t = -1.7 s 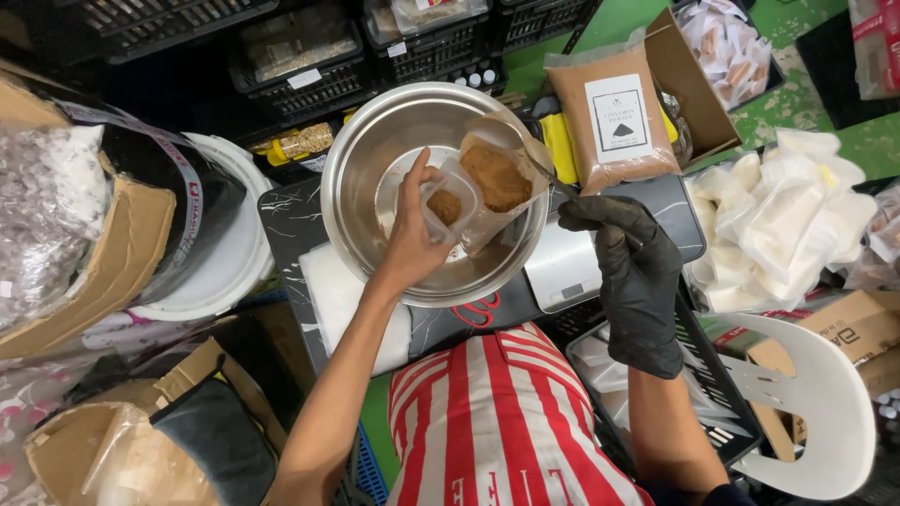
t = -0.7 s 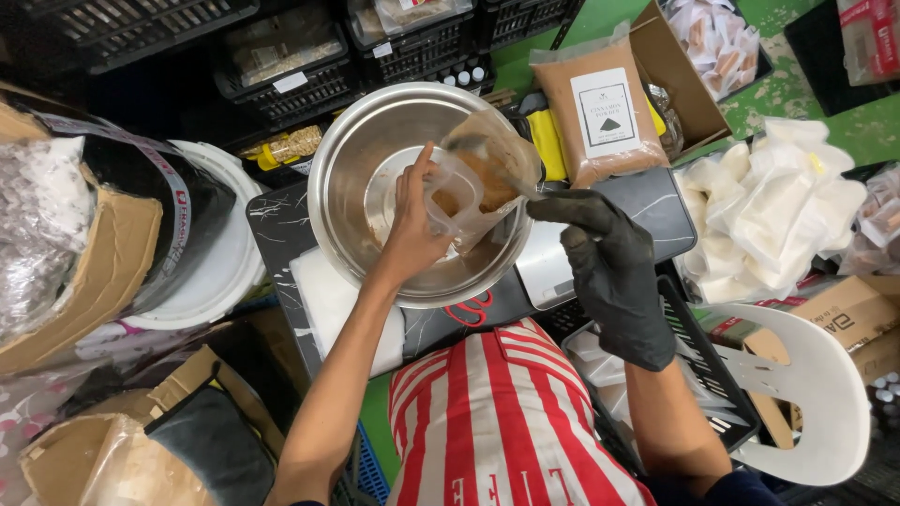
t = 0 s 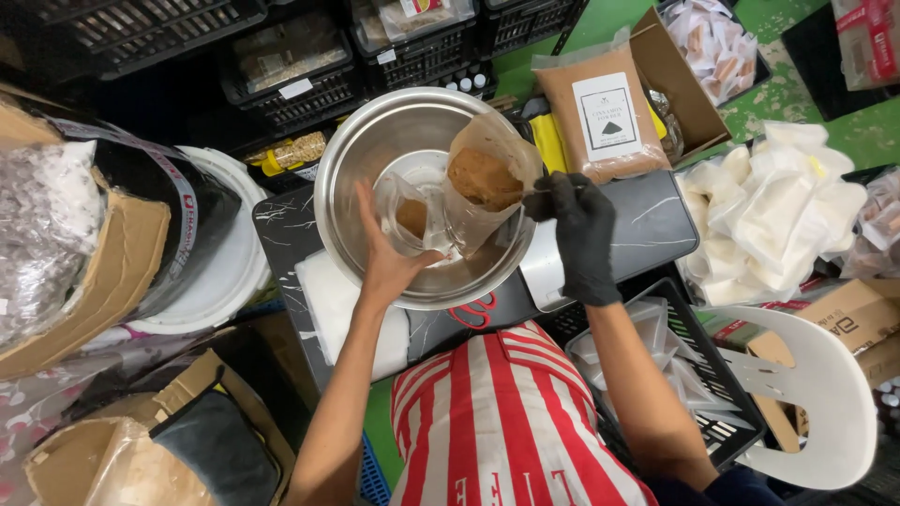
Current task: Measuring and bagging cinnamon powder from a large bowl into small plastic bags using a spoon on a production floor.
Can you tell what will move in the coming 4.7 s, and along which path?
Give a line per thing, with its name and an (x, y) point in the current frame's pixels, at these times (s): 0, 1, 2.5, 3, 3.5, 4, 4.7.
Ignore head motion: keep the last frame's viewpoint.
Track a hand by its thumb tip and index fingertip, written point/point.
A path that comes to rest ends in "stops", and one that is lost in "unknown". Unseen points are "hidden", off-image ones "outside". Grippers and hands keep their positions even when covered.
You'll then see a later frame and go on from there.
small translucent plastic pouch: (411, 218) (416, 214) (429, 255) (592, 259) (596, 253) (596, 253) (587, 269)
metal spoon: (526, 195) (530, 184) (537, 247) (713, 264) (720, 233) (716, 224) (680, 217)
left hand: (450, 255)/(352, 182) (444, 240)/(389, 167) (443, 283)/(416, 202) (599, 287)/(595, 211) (599, 323)/(561, 244) (575, 311)/(563, 237) (605, 294)/(579, 231)
right hand: (554, 172)/(538, 181) (581, 186)/(561, 183) (649, 298)/(610, 291) (804, 323)/(773, 307) (804, 281)/(772, 259) (813, 265)/(770, 246) (755, 229)/(725, 223)

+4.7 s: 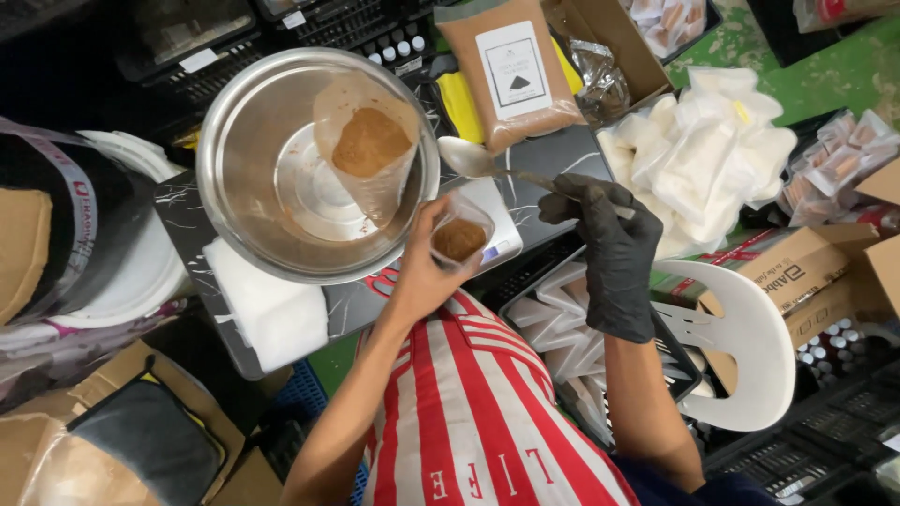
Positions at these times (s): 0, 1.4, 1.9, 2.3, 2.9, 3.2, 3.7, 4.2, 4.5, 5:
small translucent plastic pouch: (460, 236) (299, 194) (305, 199) (305, 219) (474, 218) (472, 224) (472, 224) (486, 220) (451, 225) (428, 239)
metal spoon: (520, 176) (362, 180) (311, 229) (374, 216) (592, 199) (603, 194) (556, 174) (579, 187) (567, 169) (518, 173)
left hand: (481, 260)/(450, 197) (329, 217)/(273, 154) (344, 225)/(274, 157) (331, 249)/(280, 168) (490, 243)/(473, 170) (455, 286)/(441, 228) (392, 238)/(409, 263) (495, 248)/(484, 173) (474, 249)/(446, 171) (448, 271)/(415, 186)
right hand: (586, 183)/(569, 179) (410, 189)/(400, 190) (324, 254)/(325, 244) (451, 237)/(425, 249) (696, 257)/(679, 258) (714, 239)/(675, 240) (674, 203)/(629, 205) (690, 226)/(643, 227) (675, 208)/(630, 200) (622, 202)/(580, 196)

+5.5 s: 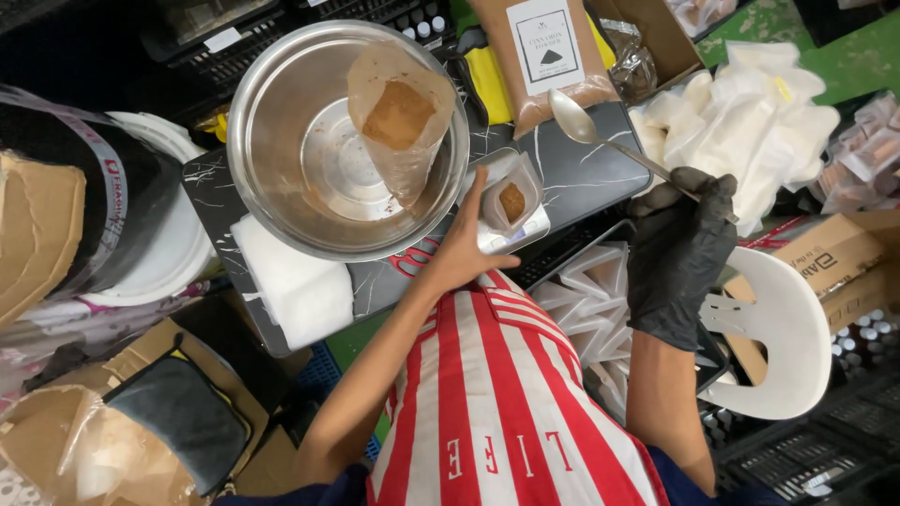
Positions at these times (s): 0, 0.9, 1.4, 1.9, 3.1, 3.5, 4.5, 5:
small translucent plastic pouch: (510, 200) (510, 200) (510, 200) (524, 204) (328, 156) (343, 162) (509, 199) (509, 199)
metal spoon: (623, 150) (415, 105) (448, 95) (454, 95) (414, 119) (327, 189) (487, 98) (430, 105)
left hand: (517, 263)/(477, 170) (335, 144)/(358, 115) (479, 259)/(445, 180) (530, 234)/(530, 160) (354, 187)/(287, 113) (372, 190)/(303, 116) (469, 220)/(411, 160) (344, 167)/(341, 145)
right hand: (728, 187)/(676, 176) (412, 80)/(402, 110) (481, 57)/(457, 77) (491, 56)/(463, 78) (470, 90)/(441, 95) (346, 209)/(331, 191) (546, 84)/(513, 91) (458, 61)/(436, 90)

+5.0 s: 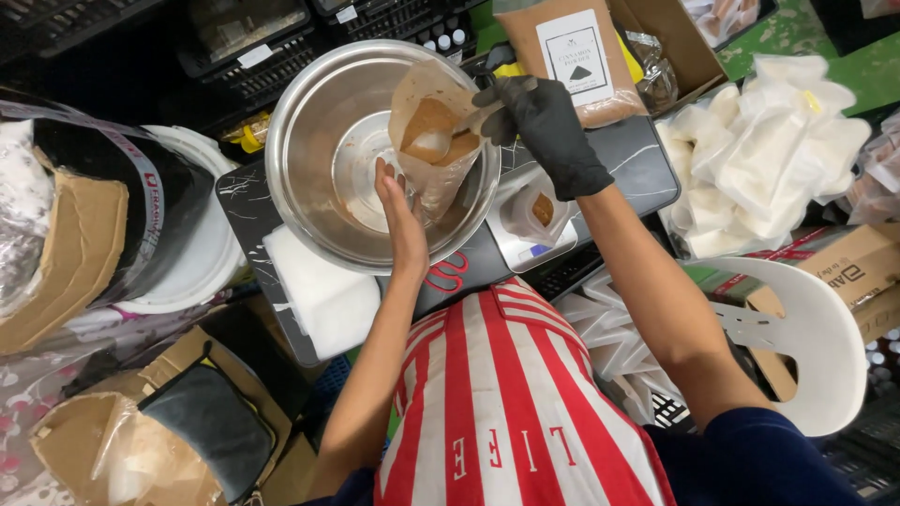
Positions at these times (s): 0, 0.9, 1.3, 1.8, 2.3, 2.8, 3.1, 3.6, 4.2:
small translucent plastic pouch: (539, 211) (539, 211) (539, 211) (539, 211) (551, 210) (576, 214) (578, 207) (575, 205) (533, 214)
metal spoon: (471, 121) (502, 113) (479, 144) (477, 137) (649, 171) (614, 218) (647, 219) (654, 213) (515, 133)
left hand: (385, 181)/(378, 159) (563, 268)/(539, 156) (548, 261)/(526, 165) (553, 274)/(528, 170) (548, 239)/(545, 165) (567, 244)/(580, 169) (569, 242)/(581, 163) (567, 241)/(578, 160) (540, 272)/(502, 195)
right hand: (501, 78)/(477, 106) (543, 79)/(512, 94) (495, 153)/(472, 144) (482, 145)/(478, 131) (705, 148)/(690, 165) (628, 193)/(617, 213) (702, 194)/(681, 214) (733, 194)/(703, 210) (557, 135)/(525, 136)

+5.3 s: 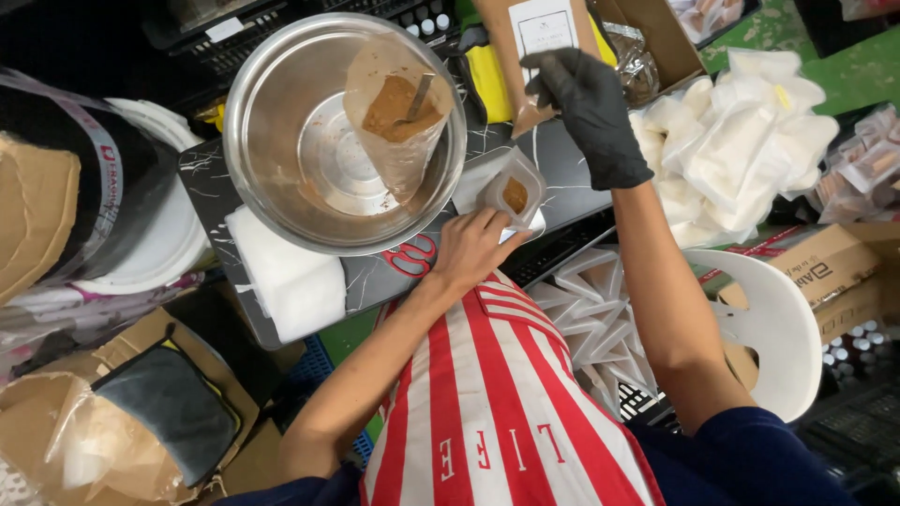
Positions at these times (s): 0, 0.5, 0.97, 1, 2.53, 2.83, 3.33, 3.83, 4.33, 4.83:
small translucent plastic pouch: (512, 194) (520, 195) (541, 224) (539, 225) (496, 275) (477, 358) (447, 386) (430, 382) (426, 298) (437, 266)
left hand: (528, 231)/(502, 228) (499, 207)/(488, 218) (479, 244)/(493, 234) (477, 248)/(491, 238) (437, 194)/(455, 194) (401, 287)/(432, 284) (383, 310)/(405, 299) (372, 291)/(394, 283) (417, 211)/(441, 227) (318, 246)/(532, 172)
right hand: (542, 63)/(524, 63) (570, 146)/(577, 101) (616, 233)/(764, 146) (618, 236)/(776, 157) (581, 311)/(730, 244) (571, 386)/(578, 384) (561, 416)/(617, 380) (495, 445)/(554, 388) (464, 349)/(459, 328) (440, 297)/(462, 265)

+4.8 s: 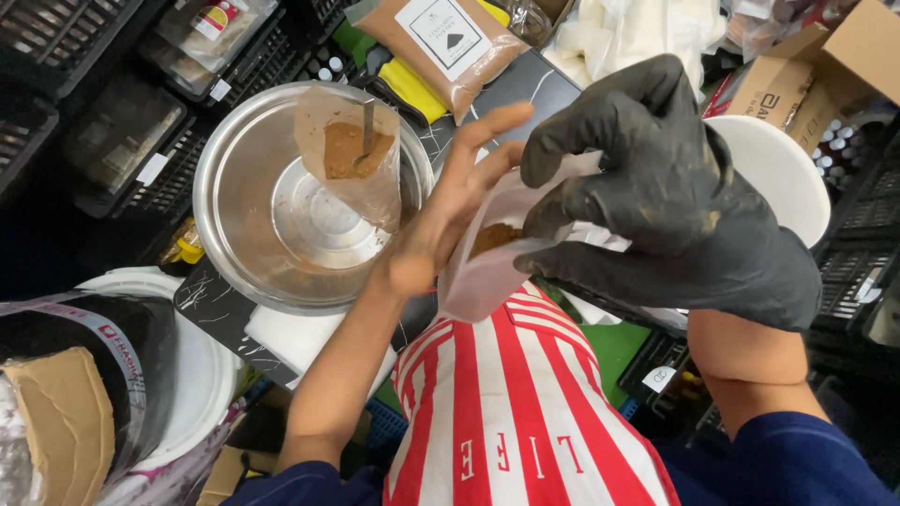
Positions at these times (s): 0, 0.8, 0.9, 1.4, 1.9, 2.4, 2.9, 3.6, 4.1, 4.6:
small translucent plastic pouch: (499, 239) (477, 176) (473, 176) (459, 219) (471, 265) (580, 272) (677, 279) (606, 262) (616, 274) (573, 268)
left hand: (403, 269)/(530, 122) (504, 210)/(435, 72) (500, 214)/(431, 69) (469, 254)/(425, 91) (460, 334)/(503, 217) (579, 263)/(572, 268) (666, 259)/(672, 263) (572, 271)/(561, 278) (642, 300)/(640, 302) (590, 281)/(582, 287)
right hand: (517, 262)/(518, 228) (495, 212)/(534, 121) (496, 203)/(514, 127) (512, 218)/(582, 69) (514, 261)/(521, 260) (593, 274)/(603, 271) (690, 280)/(701, 272) (635, 256)/(650, 237) (613, 268)/(613, 267) (569, 290)/(580, 261)

